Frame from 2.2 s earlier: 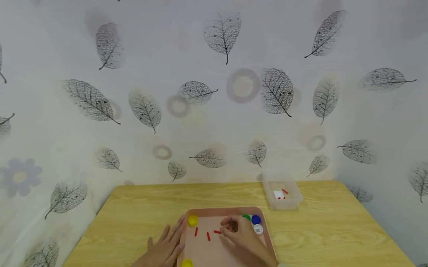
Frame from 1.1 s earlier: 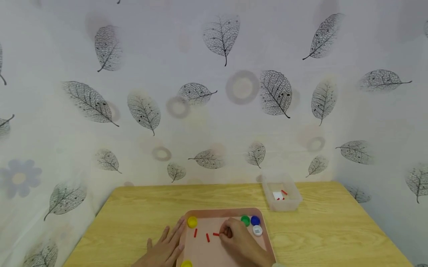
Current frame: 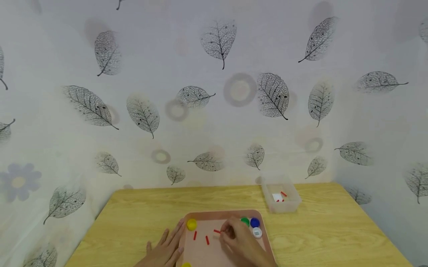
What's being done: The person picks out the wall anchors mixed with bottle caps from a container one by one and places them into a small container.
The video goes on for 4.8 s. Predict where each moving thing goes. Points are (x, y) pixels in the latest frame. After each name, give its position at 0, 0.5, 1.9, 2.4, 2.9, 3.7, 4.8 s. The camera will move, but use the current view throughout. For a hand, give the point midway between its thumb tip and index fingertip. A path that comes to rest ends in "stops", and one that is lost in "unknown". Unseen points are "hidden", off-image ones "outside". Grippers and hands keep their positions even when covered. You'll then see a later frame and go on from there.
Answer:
red wall anchor: (217, 231) (220, 224) (239, 198) (252, 190) (262, 188) (277, 187) (283, 193)
right hand: (221, 233) (225, 227) (243, 203) (256, 195) (266, 193) (282, 192) (286, 193)

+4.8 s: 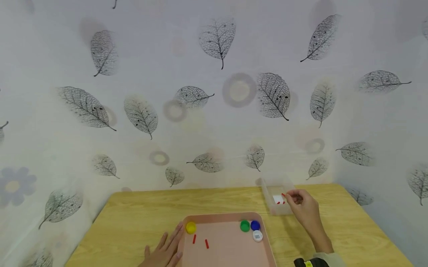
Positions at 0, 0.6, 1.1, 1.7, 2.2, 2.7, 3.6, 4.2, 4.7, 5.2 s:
right hand: (287, 196) (287, 194) (277, 193) (254, 200) (232, 213) (218, 224) (211, 236) (208, 246) stops

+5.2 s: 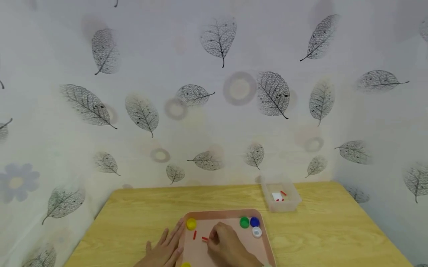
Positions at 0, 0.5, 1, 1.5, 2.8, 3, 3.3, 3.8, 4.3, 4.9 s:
red wall anchor: (205, 238) (207, 233) (210, 230) (217, 221) (247, 192) (249, 191) (252, 192) (259, 190) (265, 188) (272, 188)
right hand: (210, 244) (210, 237) (214, 233) (221, 225) (250, 199) (253, 197) (256, 197) (263, 195) (269, 193) (277, 193)

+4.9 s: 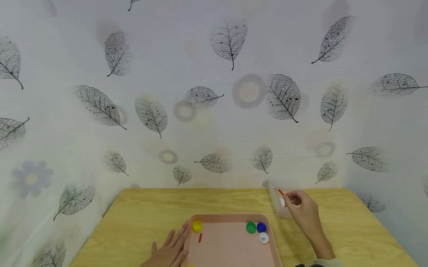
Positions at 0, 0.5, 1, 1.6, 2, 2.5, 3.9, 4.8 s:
right hand: (286, 198) (288, 200) (288, 200) (288, 201) (288, 200) (288, 198) (256, 204) (233, 219)

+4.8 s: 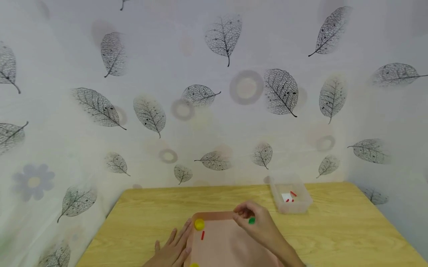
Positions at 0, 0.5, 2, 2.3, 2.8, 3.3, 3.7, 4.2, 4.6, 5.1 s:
red wall anchor: (203, 235) (203, 235) (203, 235) (203, 235) (202, 235) (200, 235) (200, 234) (206, 227) (216, 222) (231, 217)
right hand: (233, 216) (219, 224) (203, 234) (203, 236) (203, 237) (204, 238) (204, 237) (211, 232) (219, 227) (235, 221)

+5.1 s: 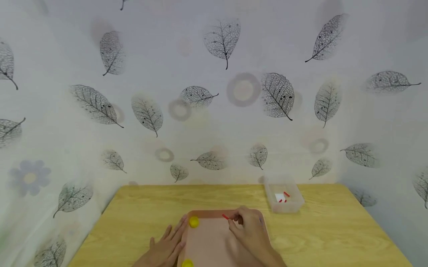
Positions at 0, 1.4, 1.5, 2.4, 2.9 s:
red wall anchor: (225, 217) (271, 190) (274, 189) (284, 192) (284, 193)
right hand: (229, 221) (276, 196) (279, 196) (288, 197) (289, 197)

